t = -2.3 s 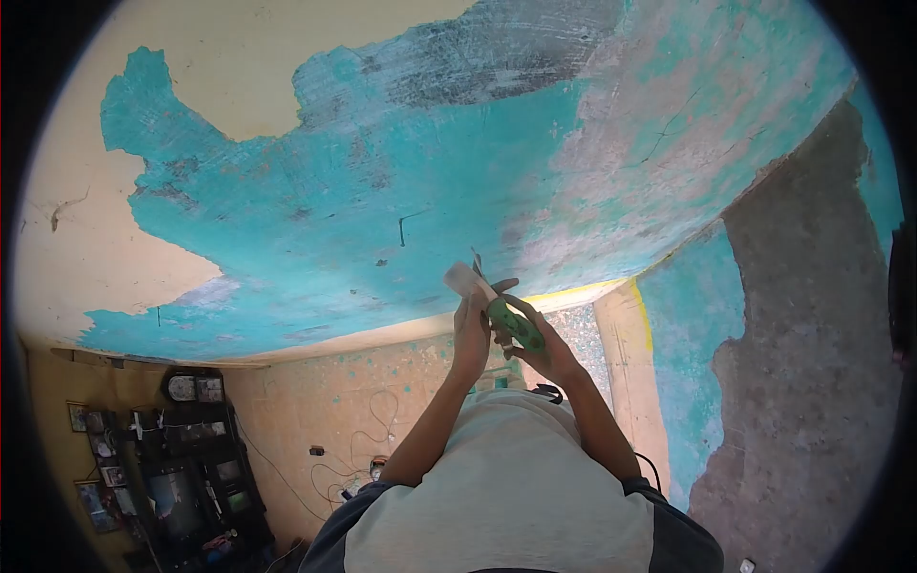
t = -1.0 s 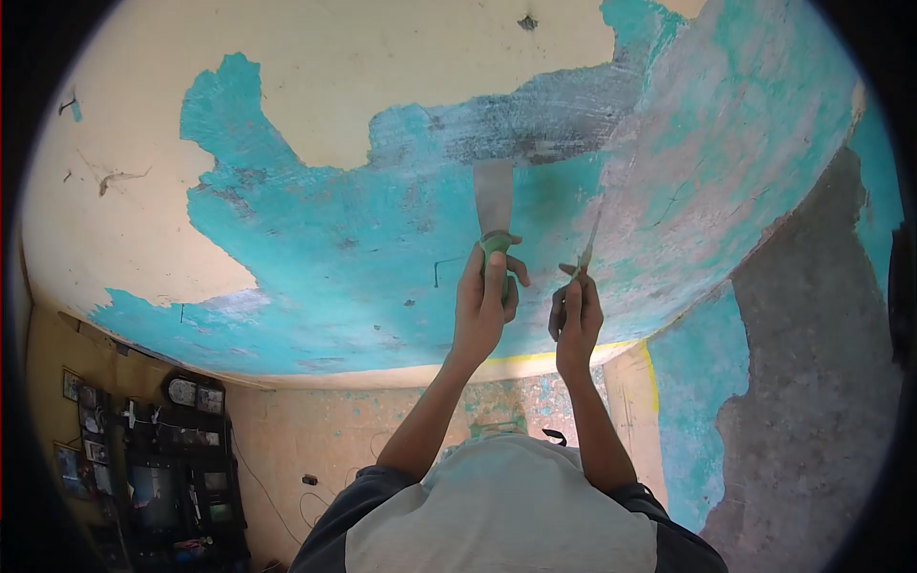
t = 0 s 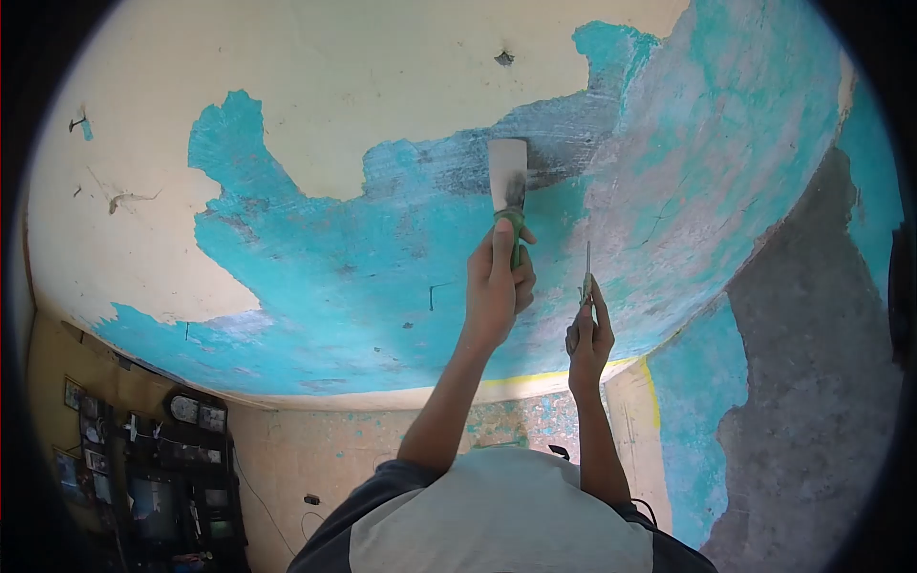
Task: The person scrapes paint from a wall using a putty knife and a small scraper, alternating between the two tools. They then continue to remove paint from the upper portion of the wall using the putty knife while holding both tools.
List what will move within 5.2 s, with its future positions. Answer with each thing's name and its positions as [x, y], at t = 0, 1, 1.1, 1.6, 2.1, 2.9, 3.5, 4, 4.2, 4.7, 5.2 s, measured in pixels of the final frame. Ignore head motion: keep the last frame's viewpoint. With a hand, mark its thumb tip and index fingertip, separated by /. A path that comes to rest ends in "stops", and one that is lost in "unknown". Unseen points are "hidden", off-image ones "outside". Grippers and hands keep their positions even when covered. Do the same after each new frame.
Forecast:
wide putty knife with green handle: [510, 208] [515, 142] [532, 167] [605, 147] [607, 141] [604, 105] [606, 99] [604, 88] [600, 95] [605, 88] [596, 115]
small narrow metal scraper: [586, 289] [573, 309] [577, 311] [617, 315] [615, 316] hidden hidden [608, 322] stops
left hand: [503, 213]/[532, 234] [508, 164]/[537, 189] [522, 186]/[548, 201] [602, 174]/[625, 174] [600, 162]/[622, 168] [599, 128]/[619, 130] [604, 114]/[614, 140] [602, 101]/[614, 118] [596, 108]/[609, 128] [598, 103]/[615, 122] [593, 127]/[612, 134]
right hand: [585, 306]/[590, 281] [575, 321]/[576, 296] [579, 323]/[581, 297] [617, 327]/[621, 304] [614, 327]/[618, 305] unknown

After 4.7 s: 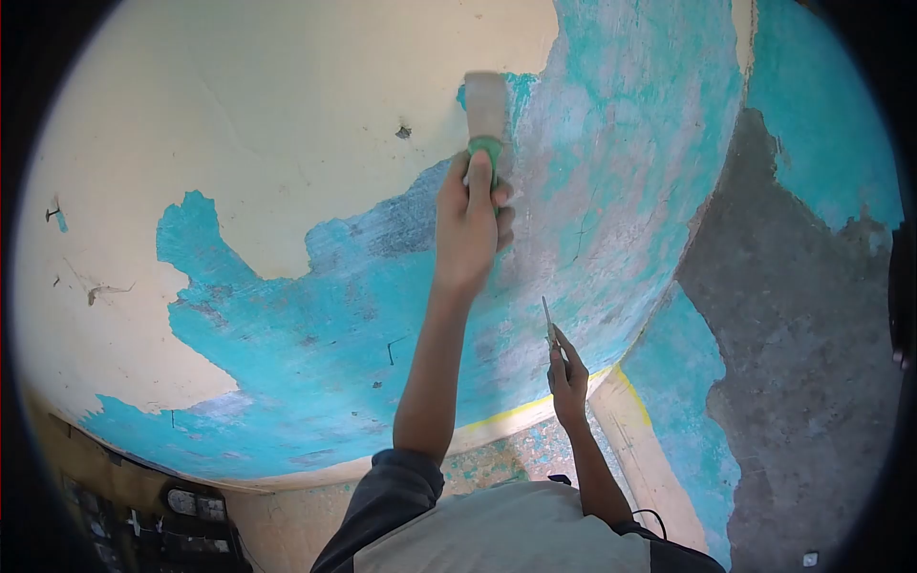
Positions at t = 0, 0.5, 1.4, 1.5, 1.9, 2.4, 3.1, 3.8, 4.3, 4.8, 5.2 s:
wide putty knife with green handle: [486, 139] [486, 163] [488, 166] [489, 166] [488, 152] [488, 157] [498, 171] [496, 174] [484, 145] [492, 171] [502, 192]
left hand: [480, 155]/[502, 165] [484, 175]/[504, 175] [486, 177]/[508, 185] [485, 181]/[506, 190] [486, 173]/[509, 171] [488, 172]/[510, 177] [495, 186]/[515, 193] [494, 187]/[517, 185] [482, 159]/[503, 164] [489, 186]/[509, 190] [500, 208]/[517, 211]

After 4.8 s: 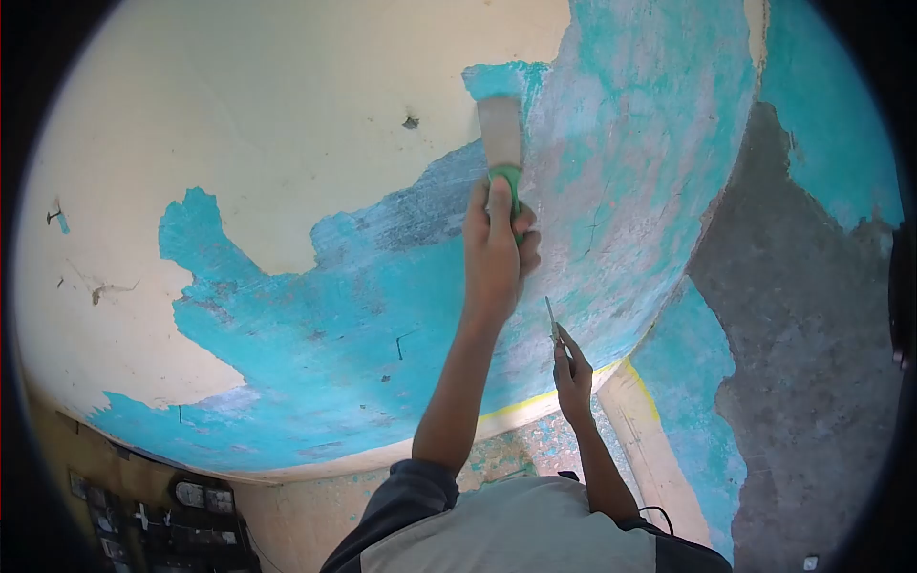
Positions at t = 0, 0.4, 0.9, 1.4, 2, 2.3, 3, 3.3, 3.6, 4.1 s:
wide putty knife with green handle: [503, 163] [514, 185] [516, 210] [521, 140] [544, 139] [569, 104] [528, 234] [474, 342] [442, 396] [385, 439]
small narrow metal scraper: [555, 338] [561, 337] [562, 338] [563, 337] [581, 334] [583, 332] [589, 341] [538, 352] [471, 393] [438, 403]
left hand: [501, 178]/[521, 183] [511, 202]/[529, 204] [514, 221]/[531, 220] [517, 155]/[532, 171] [535, 151]/[558, 156] [569, 113]/[590, 118] [526, 253]/[537, 257] [475, 356]/[471, 348] [458, 406]/[443, 398] [392, 450]/[401, 444]
right hand: [557, 350]/[558, 328] [562, 348]/[563, 326] [565, 349]/[565, 327] [566, 350]/[567, 328] [582, 347]/[585, 326] [585, 347]/[586, 325] [589, 355]/[592, 334] [548, 360]/[538, 340] [487, 393]/[479, 374] [450, 403]/[439, 403]

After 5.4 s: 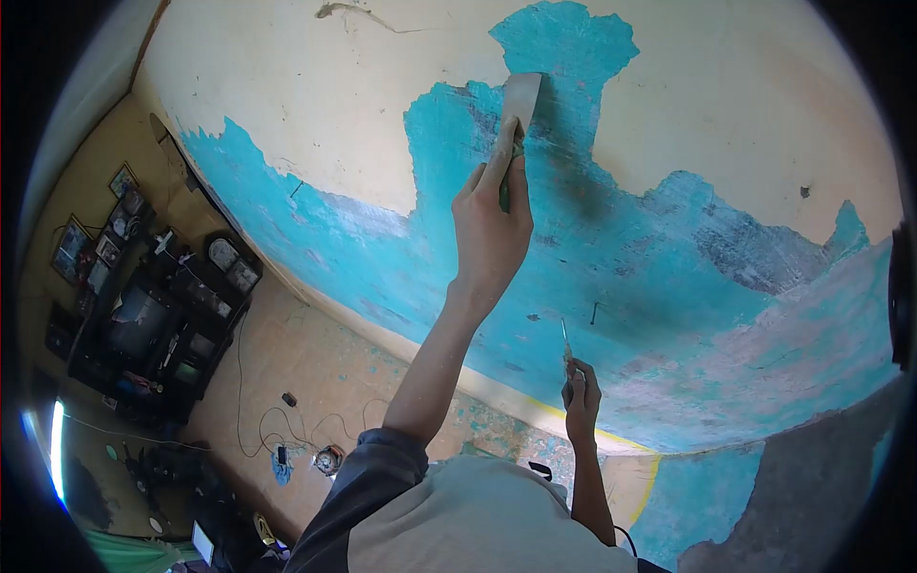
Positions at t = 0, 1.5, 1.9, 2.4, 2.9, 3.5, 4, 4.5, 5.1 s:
wide putty knife with green handle: [513, 139] [507, 146] [507, 155] [496, 118] [498, 108] [500, 120] [492, 89] [499, 158] [492, 136]
small narrow metal scraper: [569, 360] [553, 371] [552, 370] [545, 370] [554, 369] [547, 371] [546, 371] [536, 369] [547, 372]
left hand: [515, 164]/[511, 127] [510, 160]/[509, 127] [507, 166]/[502, 128] [496, 142]/[492, 111] [500, 135]/[495, 106] [505, 142]/[500, 106] [496, 115]/[487, 88] [499, 174]/[495, 138] [493, 161]/[486, 127]
right hand: [579, 372]/[568, 362] [562, 384]/[553, 374] [560, 383]/[550, 374] [556, 383]/[546, 375] [562, 382]/[551, 373] [556, 384]/[547, 375] [555, 382]/[546, 373] [546, 381]/[536, 373] [556, 385]/[546, 377]

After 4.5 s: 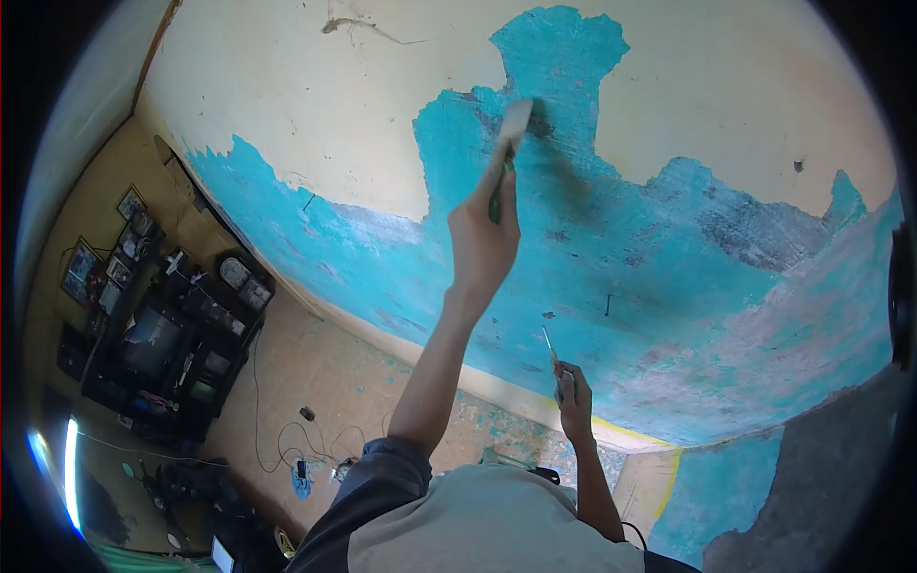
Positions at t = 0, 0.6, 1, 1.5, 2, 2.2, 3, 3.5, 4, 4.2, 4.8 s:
wide putty knife with green handle: [507, 156] [500, 136] [498, 133] [498, 98] [503, 124] [514, 169] [514, 162] [512, 145] [504, 121] [509, 140] [498, 133]
small narrow metal scraper: [555, 364] [565, 366] [561, 365] [601, 345] [598, 292] [602, 289] [608, 288] stops
left hand: [509, 172]/[503, 138] [502, 159]/[493, 128] [501, 154]/[493, 125] [502, 119]/[495, 92] [510, 142]/[498, 111] [518, 186]/[512, 154] [516, 176]/[511, 140] [514, 164]/[505, 127] [507, 144]/[496, 109] [513, 156]/[500, 120] [502, 151]/[493, 118]
right hand: [564, 375]/[555, 368] [575, 378]/[565, 371] [570, 376]/[561, 370] [602, 356]/[600, 340] [601, 304]/[601, 292] [604, 305]/[601, 295] stops

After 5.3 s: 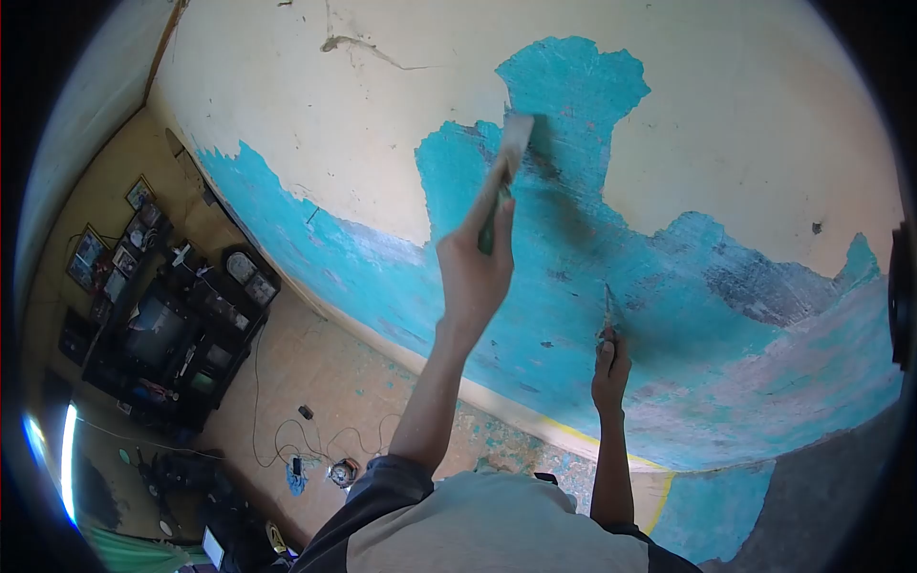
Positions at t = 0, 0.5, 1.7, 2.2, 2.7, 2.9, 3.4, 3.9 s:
wide putty knife with green handle: [504, 179] [501, 156] [504, 170] [502, 156] [504, 173] [498, 152] stops
left hand: [503, 199]/[497, 162] [505, 181]/[495, 145] [507, 189]/[498, 152] [509, 177]/[495, 140] [505, 194]/[497, 157] [500, 176]/[491, 140] stops

